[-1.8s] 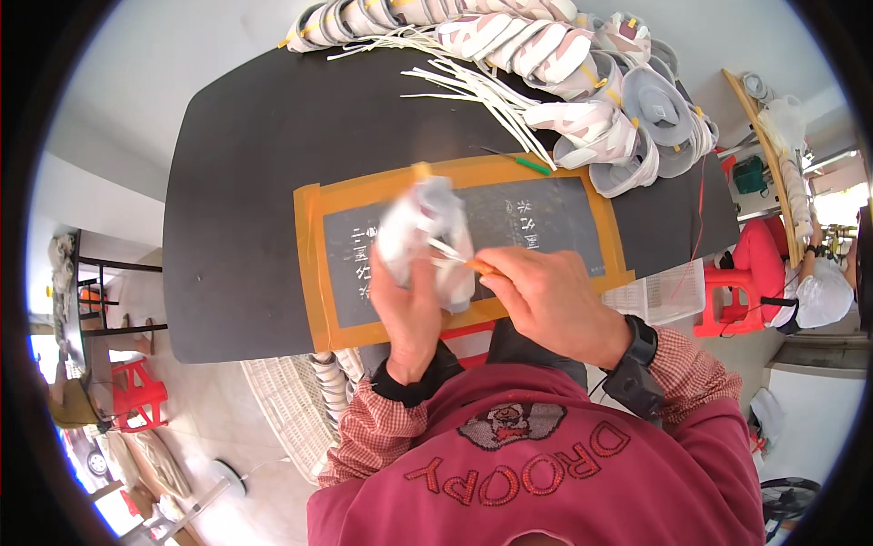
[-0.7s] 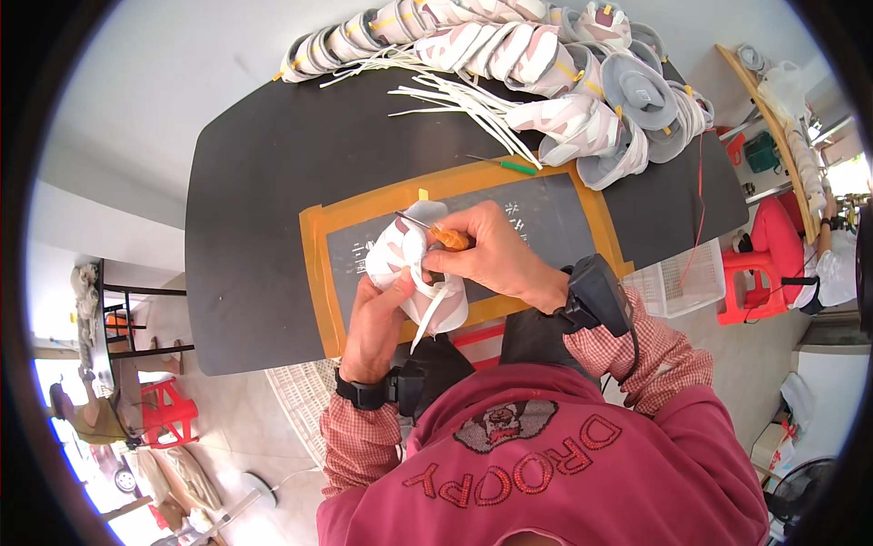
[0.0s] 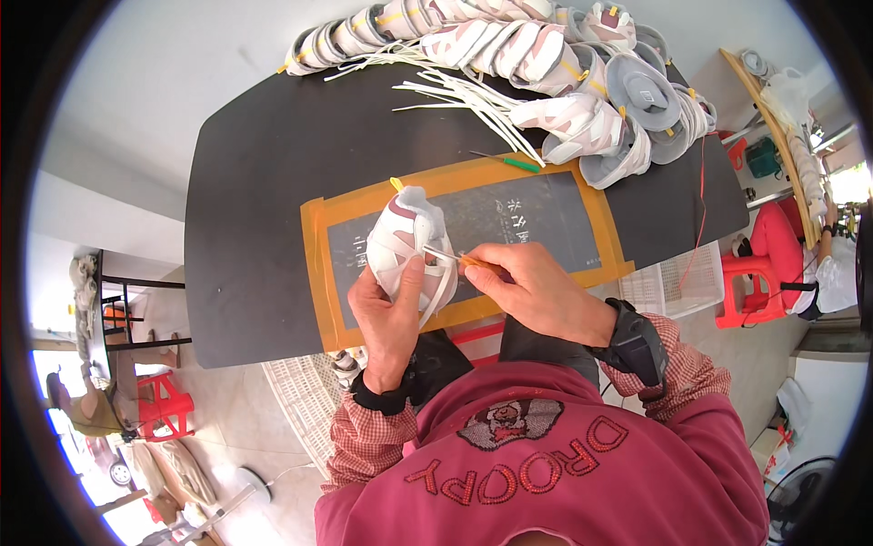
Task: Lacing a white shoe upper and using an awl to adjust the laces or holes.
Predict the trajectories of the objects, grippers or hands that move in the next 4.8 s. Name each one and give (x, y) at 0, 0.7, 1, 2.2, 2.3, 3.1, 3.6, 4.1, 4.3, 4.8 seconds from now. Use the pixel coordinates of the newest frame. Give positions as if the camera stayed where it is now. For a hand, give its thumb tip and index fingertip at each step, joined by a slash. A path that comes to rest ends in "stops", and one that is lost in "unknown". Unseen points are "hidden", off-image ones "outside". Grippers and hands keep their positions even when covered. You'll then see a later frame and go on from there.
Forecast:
white and pink shoe upper: (411, 248) (415, 249) (423, 248) (410, 244) (415, 249) (416, 268) (412, 268) (403, 250) stops
awl with orange and purple handle: (473, 262) (463, 256) (462, 255) (479, 217) (456, 221) (437, 242) (450, 249) (439, 273) (430, 284) (415, 308)
white shoelace: (439, 277) (441, 273) (441, 269) (426, 264) (422, 272) (416, 288) (422, 301) (424, 309) (404, 263) (398, 269)
left hand: (420, 256)/(416, 240) (422, 259)/(424, 245) (427, 260)/(428, 252) (404, 245)/(405, 232) (404, 250)/(408, 237) (394, 251)/(414, 244) (391, 275)/(407, 255) (399, 274)/(404, 258) (393, 274)/(397, 255) (388, 273)/(397, 259)
right hand: (476, 269)/(483, 275) (466, 267)/(476, 282) (459, 263)/(467, 285) (456, 231)/(460, 233) (439, 237)/(436, 225) (433, 233)/(429, 223) (428, 251)/(427, 242) (414, 279)/(429, 269) (414, 290)/(425, 281) (408, 308)/(420, 294)

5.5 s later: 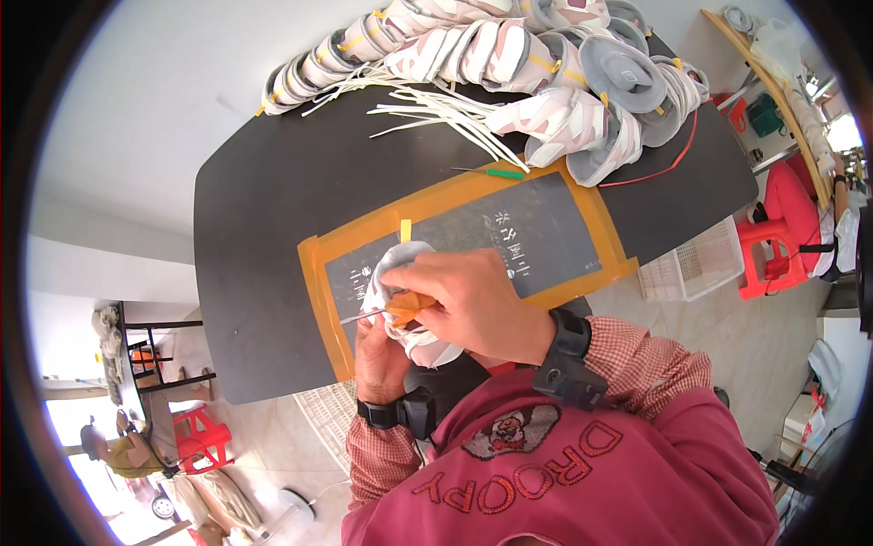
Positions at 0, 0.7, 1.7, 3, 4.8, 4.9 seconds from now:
awl with orange and purple handle: (404, 307) (428, 310) (435, 334) (478, 287) (502, 236) (505, 230)
white shoelace: (413, 341) (429, 340) (430, 355) (431, 310) (463, 296) (473, 296)
left hand: (380, 315)/(391, 279) (403, 319)/(405, 282) (415, 326)/(411, 298) (405, 280)/(417, 271) (418, 299)/(416, 260) (412, 300)/(413, 261)
right hand: (423, 305)/(398, 278) (433, 294)/(421, 279) (439, 322)/(432, 302) (467, 285)/(460, 278) (488, 258)/(485, 256) (493, 251)/(490, 248)

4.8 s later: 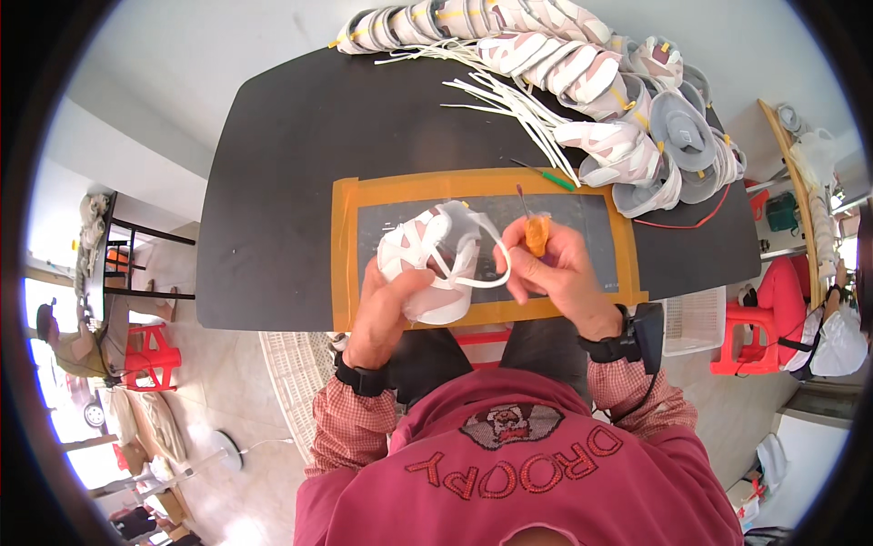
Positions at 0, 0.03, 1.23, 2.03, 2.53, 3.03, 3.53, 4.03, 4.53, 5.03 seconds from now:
white and pink shoe upper: (428, 259) (427, 259) (422, 247) (427, 249) (429, 247) (420, 247) stops
awl with orange and purple handle: (536, 233) (539, 229) (557, 187) (557, 187) (557, 187) (557, 187) (549, 199) (483, 279) stops
white shoelace: (480, 280) (488, 282) (446, 251) (450, 265) (452, 264) (459, 261) stops
right hand: (515, 250)/(512, 248) (521, 246)/(517, 243) (477, 272)/(469, 265) (462, 267)/(467, 262) (463, 267)/(469, 262) (518, 215)/(521, 204) (552, 207)/(553, 195) (504, 283)/(499, 269) (501, 285)/(498, 271) (498, 288)/(495, 272)

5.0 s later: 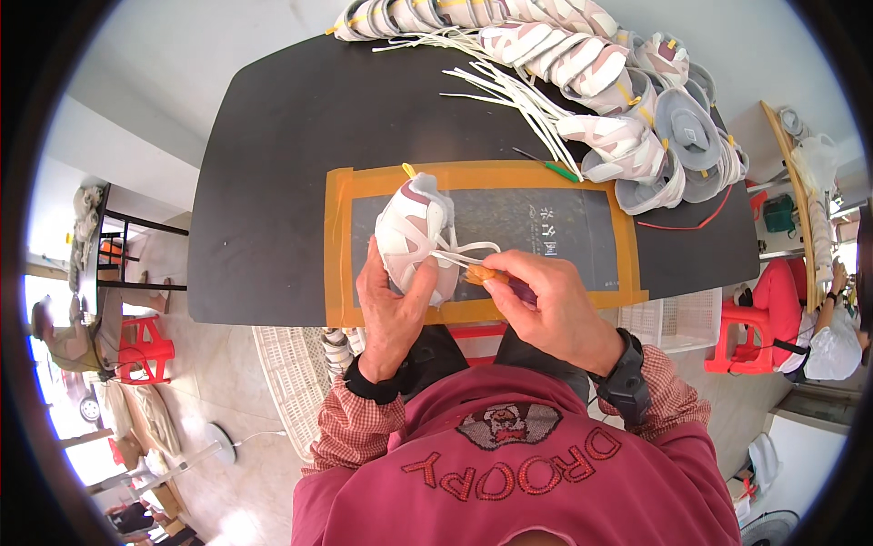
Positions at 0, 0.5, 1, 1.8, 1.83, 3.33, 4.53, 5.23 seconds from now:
white and pink shoe upper: (416, 235) (416, 229) (409, 223) (424, 212) (423, 210) (423, 205) (428, 221) (430, 221)
awl with orange and purple handle: (482, 274) (480, 271) (472, 264) (455, 246) (452, 244) hidden (471, 238) (474, 234)
white shoelace: (458, 251) (461, 243) (454, 232) (459, 222) (458, 220) (450, 215) (443, 243) (446, 244)
left hand: (429, 262)/(420, 231) (428, 253)/(423, 231) (424, 244)/(418, 231) (425, 237)/(422, 215) (427, 237)/(424, 215) (423, 231)/(423, 215) (422, 230)/(423, 221) (429, 234)/(428, 220)
right hand: (496, 283)/(493, 267) (484, 282)/(487, 268) (473, 275)/(476, 257) (463, 252)/(460, 237) (465, 247)/(460, 235) (454, 257)/(451, 250) (457, 238)/(453, 226) (453, 238)/(452, 227)

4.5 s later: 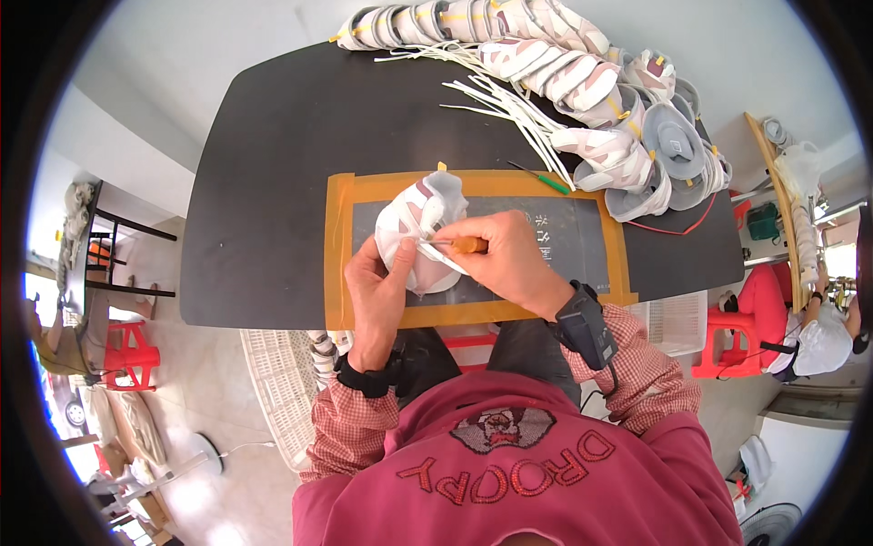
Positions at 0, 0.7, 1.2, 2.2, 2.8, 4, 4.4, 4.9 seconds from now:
white and pink shoe upper: (420, 229) (422, 230) (426, 231) (426, 231) (431, 231) (423, 238) (414, 255) (426, 217)
awl with orange and purple handle: (467, 244) (470, 242) (467, 246) (500, 243) (489, 223) (507, 219) (498, 256) (507, 270)
left hand: (414, 238)/(415, 229) (421, 243)/(420, 229) (426, 243)/(427, 233) (418, 238)/(418, 226) (426, 236)/(426, 222) (426, 247)/(428, 229) (339, 198)/(416, 199) (449, 261)/(429, 225)
right hand: (449, 246)/(445, 234) (444, 246)/(444, 236) (448, 250)/(451, 246) (476, 240)/(480, 232) (460, 240)/(466, 245) (475, 236)/(474, 225) (461, 277)/(466, 263) (462, 254)/(463, 249)

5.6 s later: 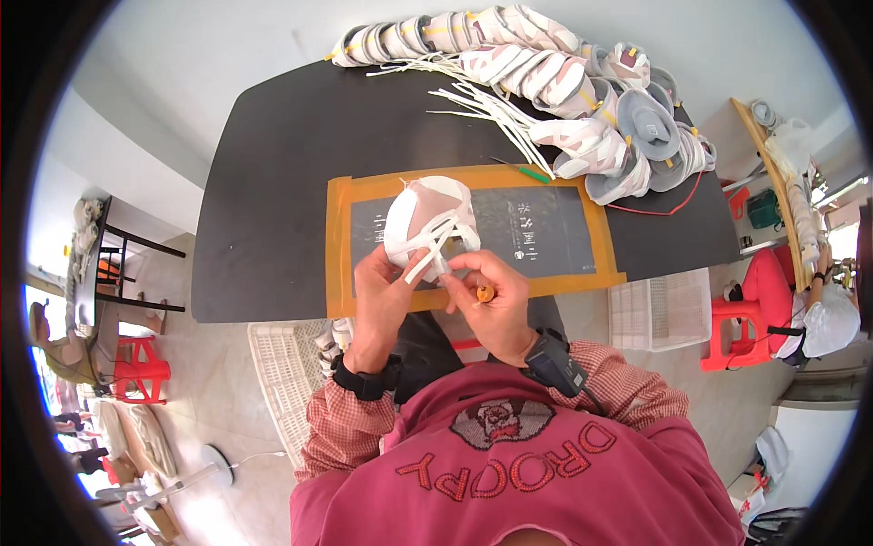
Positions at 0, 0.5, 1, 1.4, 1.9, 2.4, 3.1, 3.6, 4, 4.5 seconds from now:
white and pink shoe upper: (431, 225) (427, 235) (419, 242) (422, 244) (425, 246) (425, 245) (423, 246) stops
awl with orange and purple handle: (484, 291) (460, 280) (514, 211) (481, 251) (479, 253) (479, 255) (496, 245) (475, 282) (472, 280) (456, 275)
white shoelace: (434, 243) (424, 277) (432, 237) (433, 254) (436, 254) (437, 251) (443, 245) (440, 249) stops
left hand: (425, 254)/(425, 237) (430, 261)/(433, 249) (409, 263)/(418, 244) (420, 271)/(425, 258) (431, 272)/(433, 260) (439, 270)/(439, 255) (423, 260)/(428, 249) (419, 259)/(422, 250) stops
right hand: (451, 279)/(455, 266) (444, 275)/(432, 261) (470, 226)/(467, 220) (448, 264)/(447, 255) (452, 267)/(458, 258) (453, 266)/(458, 257) (470, 260)/(471, 231) (489, 293)/(469, 262) (485, 290)/(467, 268) (478, 297)/(465, 269)

